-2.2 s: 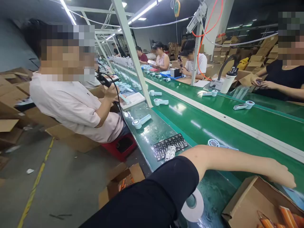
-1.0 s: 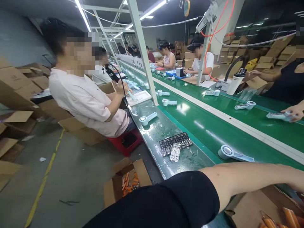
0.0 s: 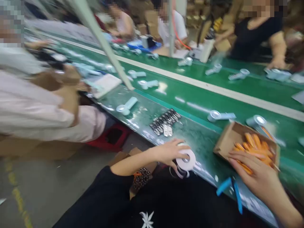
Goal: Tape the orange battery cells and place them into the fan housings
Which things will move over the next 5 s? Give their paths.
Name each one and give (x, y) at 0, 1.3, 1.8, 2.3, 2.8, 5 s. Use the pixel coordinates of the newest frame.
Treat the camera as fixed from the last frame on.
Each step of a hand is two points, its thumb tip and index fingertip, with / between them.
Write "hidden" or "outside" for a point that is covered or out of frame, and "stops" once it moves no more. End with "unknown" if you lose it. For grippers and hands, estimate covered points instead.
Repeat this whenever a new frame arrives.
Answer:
white tape roll: (186, 159) (180, 152) (193, 155) (195, 166) (196, 166) (189, 142)
orange battery cell: hidden hidden (264, 159) (228, 181) (230, 185) outside
light blue fan housing: (219, 116) (219, 116) (219, 116) (219, 116) (219, 116) (250, 127)
left hand: (178, 167)/(187, 159) (177, 158)/(182, 158) (188, 162)/(194, 161) (188, 170)/(196, 173) (187, 166)/(199, 170) (250, 130)/(249, 129)
right hand: (230, 168)/(226, 166) (235, 146)/(236, 145) (254, 159)/(251, 145) (227, 180)/(226, 169) (216, 181)/(226, 171) outside

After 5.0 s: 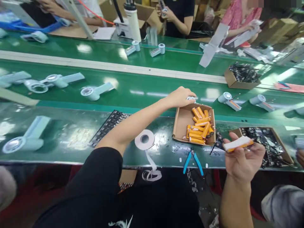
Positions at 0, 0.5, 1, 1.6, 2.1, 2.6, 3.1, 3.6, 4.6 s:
white tape roll: (144, 139) (144, 139) (144, 139) (144, 139) (144, 139) (145, 147) (129, 149) (145, 151) (158, 145)
orange battery cell: (239, 144) (210, 112) (193, 92) (184, 96) (184, 98) (185, 105) stops
orange battery cell: hidden hidden hidden hidden hidden hidden (184, 139) (190, 132) (166, 155)
light blue fan housing: (191, 99) (183, 97) (176, 95) (183, 91) (182, 94) (180, 99) stops

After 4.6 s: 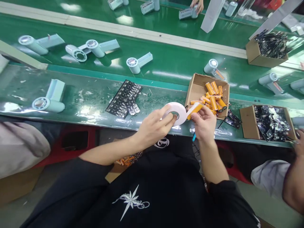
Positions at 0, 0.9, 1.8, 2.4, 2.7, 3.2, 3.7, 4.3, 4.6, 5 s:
white tape roll: (174, 114) (169, 115) (169, 115) (169, 115) (162, 110) (140, 99) (174, 116) (175, 119) (174, 121) (174, 123)
orange battery cell: (194, 110) hidden (162, 65) (172, 68) stops
orange battery cell: hidden hidden hidden hidden hidden (197, 102) (212, 95) (187, 118) (187, 119) (189, 122)
light blue fan housing: (138, 62) (152, 62) (157, 63) (162, 58) stops
left hand: (170, 122)/(179, 118) (148, 70)/(149, 69) (157, 62)/(159, 63) (166, 89)/(169, 84) (161, 122)/(164, 118) (143, 110)/(146, 103) (166, 123)/(175, 121) (169, 124)/(174, 122) (166, 126)/(175, 125) (169, 129)/(177, 128)

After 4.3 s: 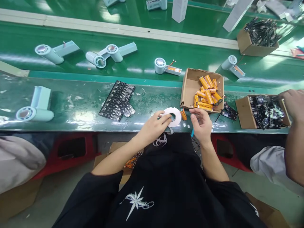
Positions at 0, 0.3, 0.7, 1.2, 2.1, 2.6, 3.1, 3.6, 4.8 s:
white tape roll: (172, 117) (171, 119) (172, 121) (174, 124) (175, 124) (177, 142) (162, 111) stops
orange battery cell: (184, 115) (184, 116) (186, 117) (194, 117) (187, 123) (225, 95) (205, 102) (173, 56) (171, 54)
light blue fan housing: (120, 51) (120, 51) (120, 51) (120, 51) (120, 51) (120, 51) (145, 48) hidden (165, 62)
left hand: (166, 122)/(171, 120) (164, 124)/(172, 122) (167, 127)/(175, 125) (169, 129)/(178, 127) (167, 128)/(173, 129) (171, 140)/(176, 137) (150, 55)/(148, 47) unknown
right hand: (191, 115)/(192, 111) (183, 121)/(181, 112) (185, 119)/(185, 113) (199, 115)/(195, 110) (184, 128)/(184, 119) (214, 102)/(218, 95) (205, 113)/(215, 101) (172, 68)/(175, 52) (168, 60)/(168, 53)

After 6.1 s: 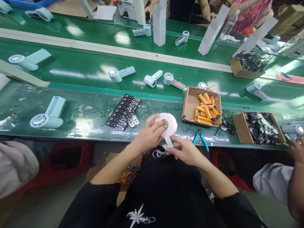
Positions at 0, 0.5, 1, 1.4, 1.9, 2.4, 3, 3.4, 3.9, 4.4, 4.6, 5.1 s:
white tape roll: (166, 124) (151, 128) (165, 144) (168, 138) (169, 142) (176, 139) (163, 119) stops
orange battery cell: hidden (201, 110) (164, 144) (177, 134) (171, 140) (192, 136) (228, 123) (212, 125) (220, 114) (172, 84) (172, 85) (173, 87)
light blue fan housing: (153, 79) (153, 79) (153, 79) (153, 79) (153, 79) (153, 79) (153, 79) (172, 76) (167, 88) (168, 87) (169, 87) (173, 83)
left hand: (162, 133)/(164, 128) (149, 138)/(153, 133) (155, 149)/(168, 149) (164, 147)/(172, 141) (164, 147)/(171, 146) (175, 145)/(178, 140) (165, 124)/(165, 120) (175, 85)/(175, 81) (159, 89)/(163, 90) (167, 84)/(167, 84) (172, 85)/(169, 84) (174, 85)/(172, 83)
right hand: (168, 150)/(164, 141) (205, 110)/(209, 110) (175, 142)/(177, 137) (183, 130)/(183, 123) (177, 142)/(179, 132) (192, 134)/(196, 126) (225, 128)/(236, 118) (211, 133)/(214, 127) (211, 120)/(216, 112) (172, 86)/(170, 82) (173, 89)/(171, 86) (173, 91)/(171, 88)

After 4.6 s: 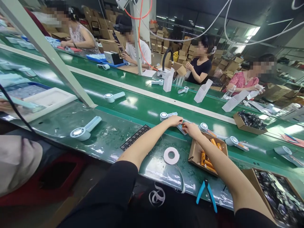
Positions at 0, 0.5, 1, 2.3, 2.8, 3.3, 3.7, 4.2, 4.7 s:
white tape roll: (171, 155) (171, 155) (171, 155) (170, 155) (170, 155) (169, 155) (162, 156) (177, 187) (176, 179)
orange battery cell: (184, 127) (184, 128) (186, 130) (204, 130) stops
light blue fan housing: (181, 127) (184, 125) (184, 130) (205, 135) stops
left hand: (183, 125)/(180, 124) (185, 125)/(183, 123) (184, 124)/(185, 125) (169, 171)/(173, 162) (183, 154)/(183, 151) (186, 143)/(189, 142) (160, 166)/(163, 161) (164, 178)/(169, 179) (168, 186)/(175, 182)
right hand: (183, 129)/(182, 126) (183, 130)/(181, 127) (185, 129)/(185, 128) (206, 174)/(200, 172) (203, 172)/(202, 175) (202, 171)/(201, 173) (193, 176)/(192, 167) (169, 204)/(170, 214) outside

